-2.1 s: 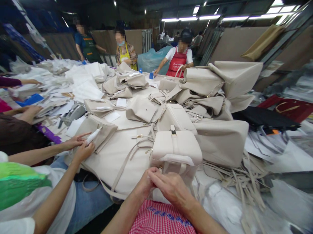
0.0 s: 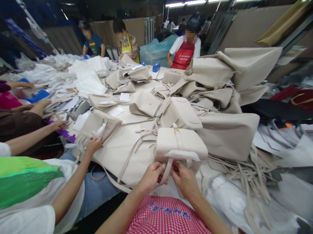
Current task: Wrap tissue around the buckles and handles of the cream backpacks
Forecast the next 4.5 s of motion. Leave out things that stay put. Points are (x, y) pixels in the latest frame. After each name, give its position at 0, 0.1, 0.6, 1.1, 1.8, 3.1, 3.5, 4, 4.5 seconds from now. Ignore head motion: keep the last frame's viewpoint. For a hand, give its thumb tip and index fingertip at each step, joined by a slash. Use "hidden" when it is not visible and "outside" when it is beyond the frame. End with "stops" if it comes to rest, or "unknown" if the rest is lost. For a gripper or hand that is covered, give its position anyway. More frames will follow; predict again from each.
left hand: (167, 165)/(164, 170) (167, 166)/(163, 171) (166, 165)/(165, 173) (156, 171)/(161, 174) (167, 167)/(165, 171) (169, 166)/(165, 169) (167, 165)/(164, 166) (167, 167)/(165, 166) (167, 164)/(167, 163)
right hand: (173, 171)/(169, 167) (168, 169)/(166, 167) (166, 165)/(165, 167) (168, 167)/(169, 168) (168, 167)/(168, 169) (168, 169)/(170, 172) stops

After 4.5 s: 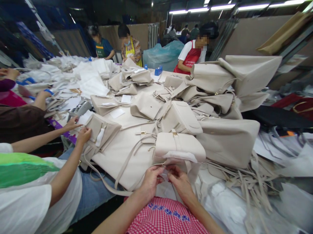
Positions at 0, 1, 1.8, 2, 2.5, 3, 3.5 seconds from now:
left hand: (166, 168)/(165, 167) (167, 172)/(163, 174) (166, 173)/(162, 174) (166, 173)/(162, 174) (165, 172)/(162, 173) (167, 170)/(162, 174) (167, 169)/(166, 176)
right hand: (167, 174)/(167, 170) (166, 169)/(167, 168) (165, 170)/(167, 168) (165, 169)/(166, 167) stops

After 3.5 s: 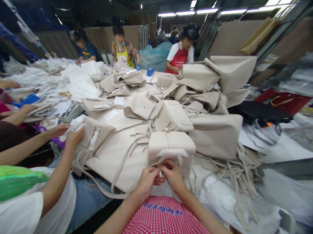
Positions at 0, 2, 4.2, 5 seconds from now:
small piece of white tissue: (160, 174) (160, 165) hidden (158, 168)
left hand: (162, 167)/(161, 174) (162, 163)/(160, 165) (157, 170)/(162, 164) (158, 171)/(156, 164)

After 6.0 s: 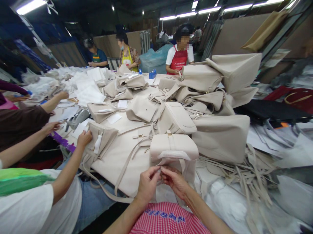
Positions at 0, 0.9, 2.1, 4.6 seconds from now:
cream backpack with gold clasp: (174, 157) (173, 157) (151, 180) (166, 168)
left hand: (160, 174)/(162, 168) (161, 177)/(161, 172) (144, 164)/(136, 144) (163, 189)/(162, 196)
right hand: (162, 168)/(160, 170) (158, 169)/(157, 171) (154, 126)/(156, 132) (230, 168)/(223, 165)

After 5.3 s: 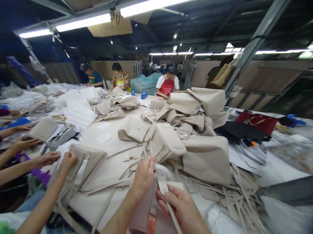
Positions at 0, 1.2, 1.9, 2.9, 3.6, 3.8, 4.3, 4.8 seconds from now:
cream leather tag with thin strap: (163, 188) (156, 196) (160, 196) (157, 193) (158, 191) (159, 192) (162, 198) (162, 198)
left hand: (154, 159)/(158, 161) (156, 202)/(154, 201) (156, 207)/(152, 205) (157, 203)/(157, 205) (160, 213)/(163, 212) (158, 205)/(163, 212) (156, 200)/(158, 209) (164, 214)/(168, 215)
right hand: (161, 190)/(159, 184) (155, 217)/(161, 221) (155, 211)/(162, 215) (159, 210)/(161, 211) (161, 203)/(166, 204) (163, 204)/(168, 205) (161, 212)/(170, 211) (160, 209)/(167, 210)

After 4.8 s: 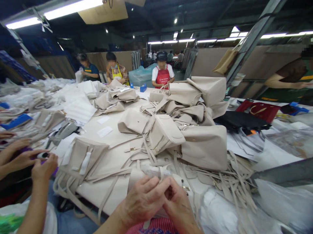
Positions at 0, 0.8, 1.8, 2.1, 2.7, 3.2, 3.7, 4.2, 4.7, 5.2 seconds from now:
cream backpack with gold clasp: (156, 186) (156, 186) (156, 186) (156, 186) (157, 184) (158, 177) (160, 175) (160, 176) stops
cream leather tag with thin strap: (160, 182) (160, 181) (161, 193) (155, 205) (154, 208) (158, 191) (160, 179) (161, 181) (162, 176) (162, 177)
left hand: (161, 195)/(165, 196) (154, 181)/(154, 187) (151, 185)/(154, 190) (154, 177)/(154, 183) (156, 174)/(159, 182) (159, 173)/(158, 177) (160, 170)/(159, 172) (162, 173)/(160, 172) (165, 173)/(163, 169) (164, 173)/(162, 170)
right hand: (158, 192)/(164, 192) (159, 198)/(165, 203) (165, 200)/(174, 201) (163, 222)/(164, 218) (163, 227)/(163, 219) (175, 203)/(169, 201) outside outside outside outside

